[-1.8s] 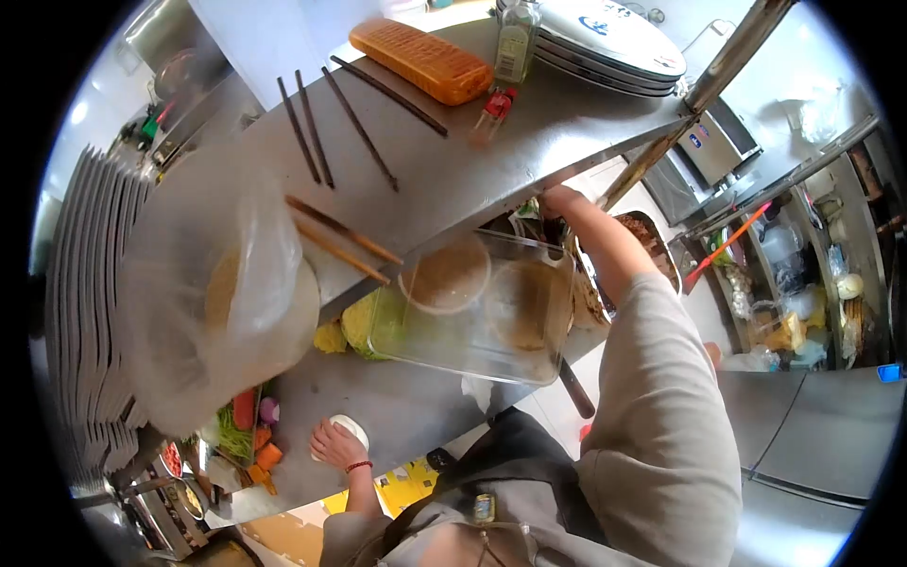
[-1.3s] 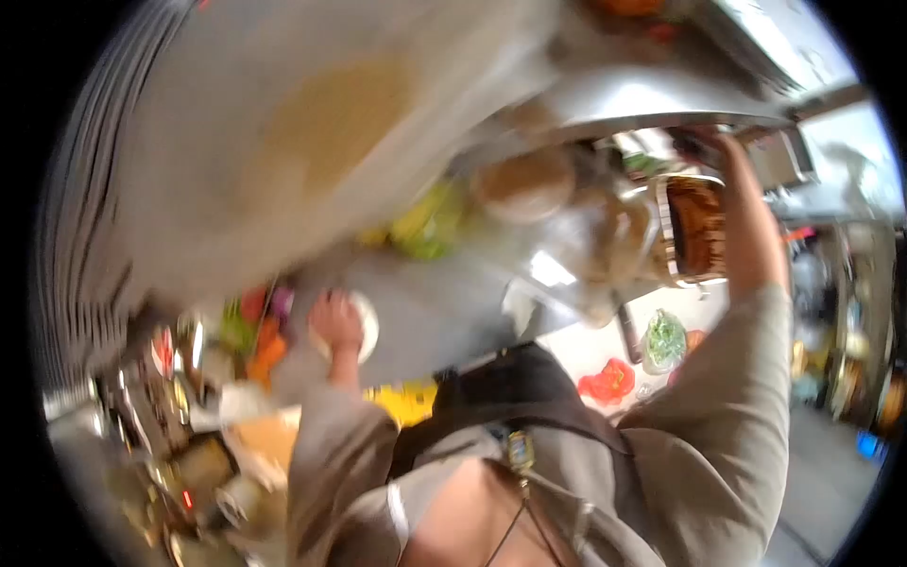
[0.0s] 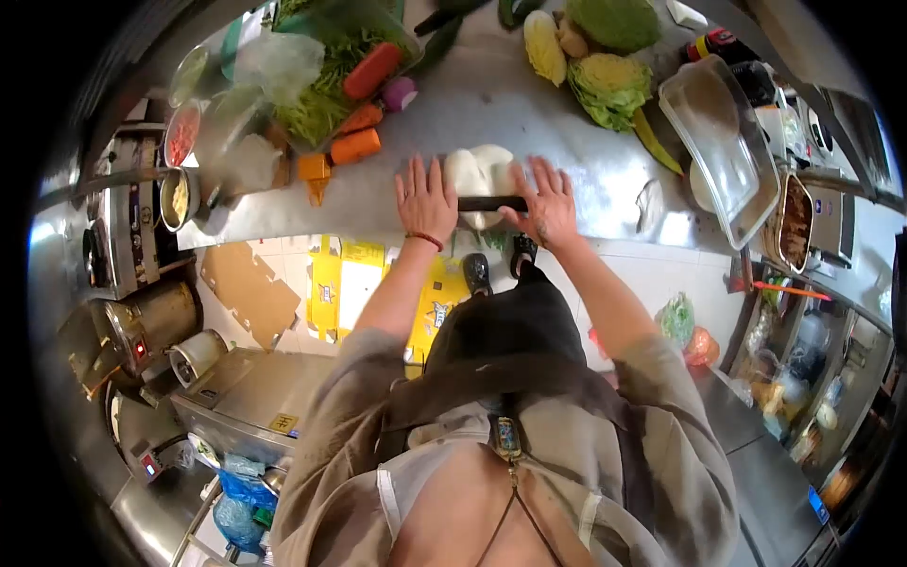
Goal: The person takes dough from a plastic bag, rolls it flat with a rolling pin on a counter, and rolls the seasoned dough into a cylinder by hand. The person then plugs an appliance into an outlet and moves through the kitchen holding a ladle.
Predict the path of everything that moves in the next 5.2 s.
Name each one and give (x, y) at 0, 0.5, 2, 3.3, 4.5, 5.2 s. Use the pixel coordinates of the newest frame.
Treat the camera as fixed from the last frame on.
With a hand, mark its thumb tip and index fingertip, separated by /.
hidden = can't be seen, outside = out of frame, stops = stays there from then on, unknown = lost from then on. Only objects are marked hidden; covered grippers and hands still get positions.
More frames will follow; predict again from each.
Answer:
white dough: (480, 181) (480, 181) (489, 173) (493, 168) (493, 168) (538, 173)
dark rolling pin: (489, 204) (488, 155) (503, 184) (502, 182) (542, 133) (424, 245)
left hand: (454, 182)/(441, 154) (461, 111)/(437, 82) (492, 148)/(483, 133) (480, 155)/(473, 120) (553, 110)/(540, 103) (517, 157)/(561, 173)
right hand: (510, 208)/(518, 167) (514, 128)/(539, 97) (533, 211)/(544, 196) (533, 174)/(567, 152) (579, 135)/(591, 138) (451, 293)/(466, 279)

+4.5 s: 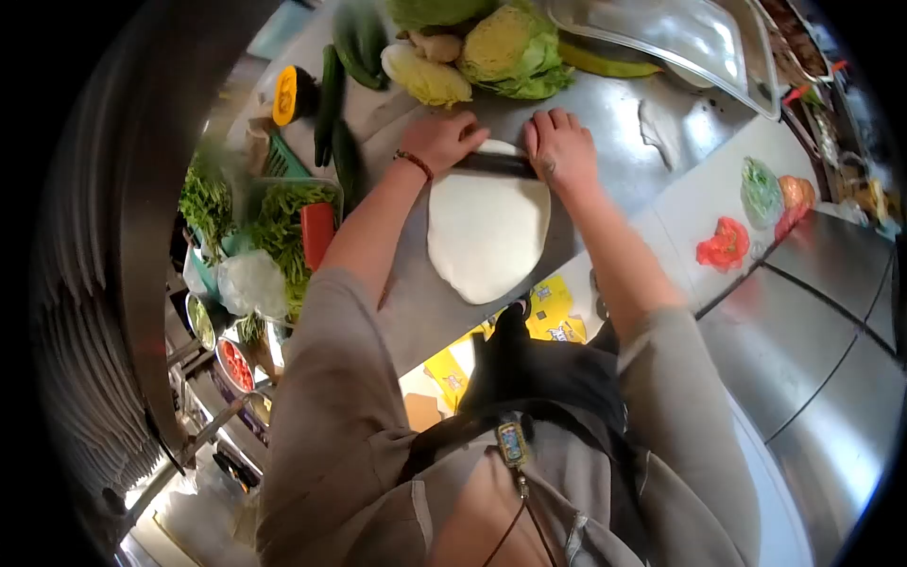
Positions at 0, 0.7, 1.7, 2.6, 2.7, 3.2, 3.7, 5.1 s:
white dough: (488, 224) (495, 282) (485, 247) stops
dark rolling pin: (496, 164) (476, 358) (477, 273) (498, 225) (500, 214) (502, 228) (508, 174) (524, 119)
left hand: (483, 133)/(468, 135) (438, 332)/(490, 325) (443, 227)/(412, 191) (471, 188)/(468, 170) (469, 172)/(465, 159) (462, 213)/(451, 180) (477, 136)/(470, 139) (502, 109)/(494, 103)
right hand: (529, 134)/(544, 124) (530, 378)/(534, 361) (511, 237)/(531, 199) (538, 197)/(563, 164) (541, 179)/(568, 147) (534, 248)/(555, 214) (555, 150)/(567, 124) (555, 85)/(568, 80)

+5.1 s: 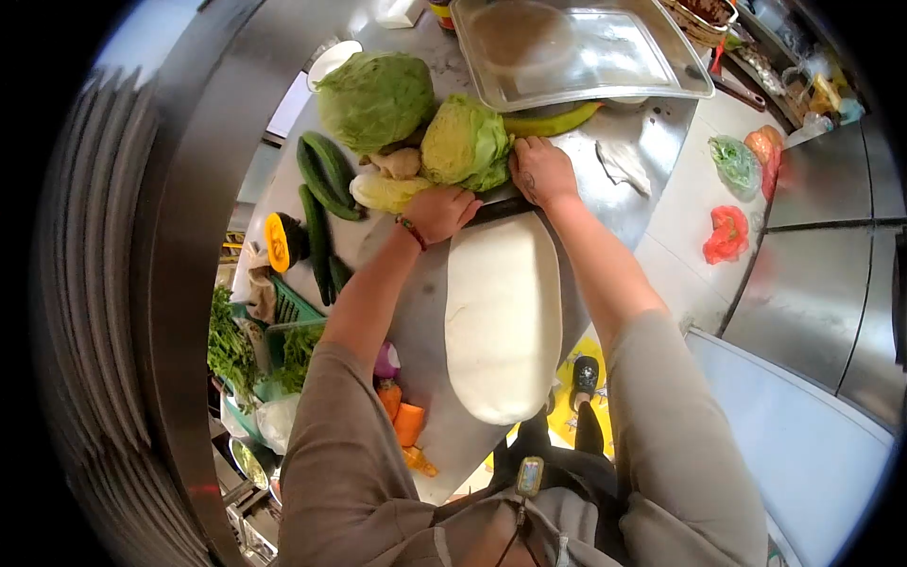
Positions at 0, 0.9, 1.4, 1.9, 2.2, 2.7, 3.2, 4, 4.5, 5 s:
white dough: (503, 315) (475, 375) (498, 318) stops
dark rolling pin: (499, 208) (482, 520) (467, 484) (501, 423) (496, 379) (506, 385) (498, 329) (502, 260) (514, 264) (510, 207)
left hand: (476, 207)/(467, 203) (468, 430)/(477, 405) (425, 475)/(437, 468) (469, 413)/(447, 387) (463, 346)/(431, 316) (476, 388)/(447, 360) (466, 294)/(430, 265) (468, 230)/(459, 231) (469, 261)/(457, 240) (472, 191)/(462, 196)
right hand: (514, 165)/(524, 155) (584, 439)/(571, 445) (551, 459)/(531, 456) (543, 427)/(531, 408) (518, 344)/(518, 307) (541, 396)/(544, 372) (533, 302)/(552, 262) (539, 218)/(557, 181) (550, 280)/(562, 235) (549, 169)/(552, 136)

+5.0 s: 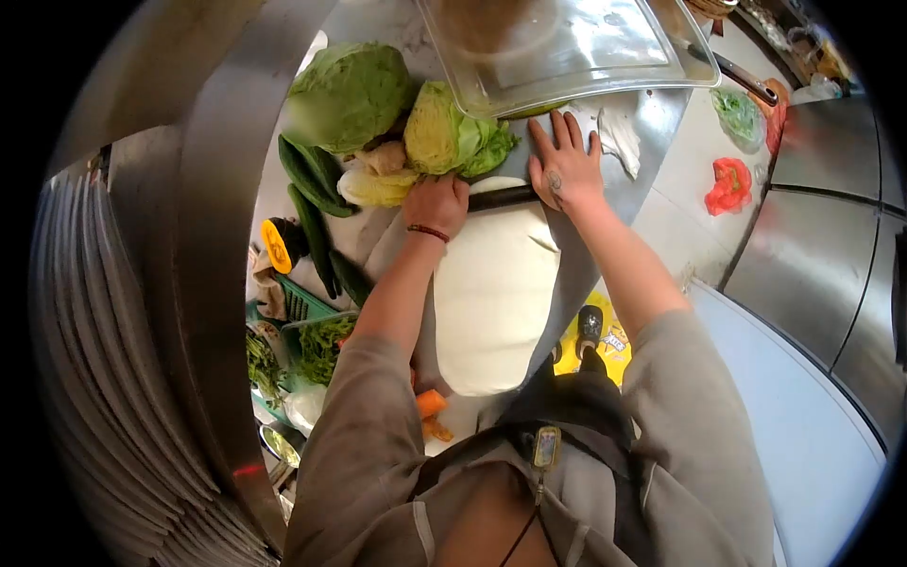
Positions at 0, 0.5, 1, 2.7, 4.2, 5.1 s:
dark rolling pin: (499, 197) (503, 196) (513, 220) hidden hidden hidden
left hand: (459, 182)/(450, 185) (461, 192)/(449, 177) (510, 197)/(509, 178) unknown
right hand: (536, 157)/(539, 121) (538, 214)/(551, 185) (577, 219)/(600, 184) (828, 144)/(825, 134) unknown

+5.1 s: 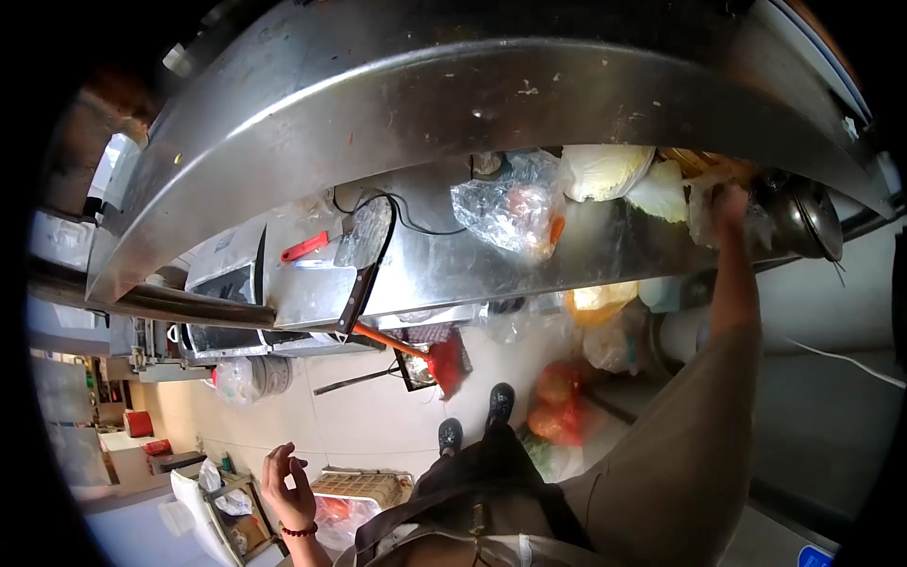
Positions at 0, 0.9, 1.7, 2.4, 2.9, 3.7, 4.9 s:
left hand: (290, 463)/(289, 447) (381, 492)/(390, 492) outside outside outside outside outside
right hand: (720, 185)/(719, 185) (581, 564)/(588, 557) outside outside outside stops

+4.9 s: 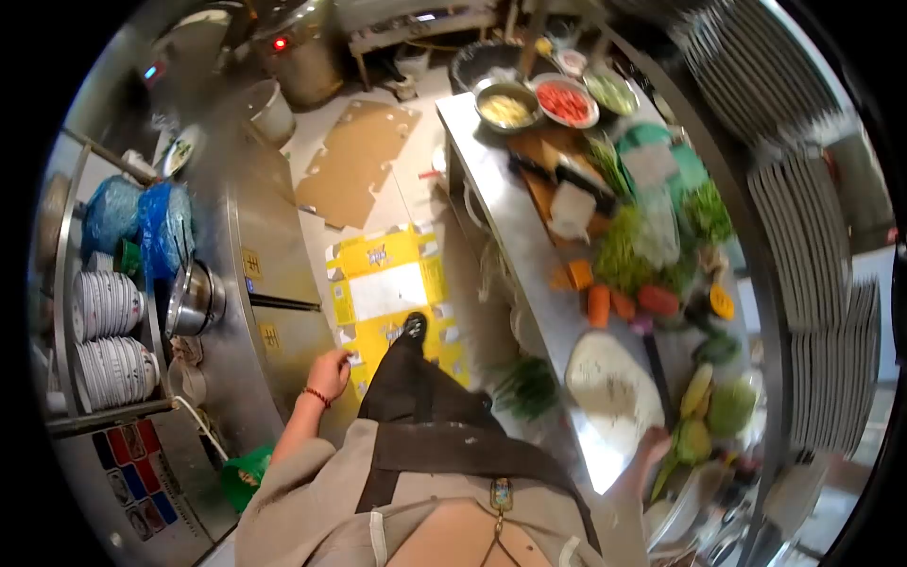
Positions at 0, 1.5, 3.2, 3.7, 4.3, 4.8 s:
left hand: (346, 365)/(349, 355) (313, 64)/(313, 65) outside outside outside outside
right hand: (654, 428)/(654, 430) outside outside outside outside outside

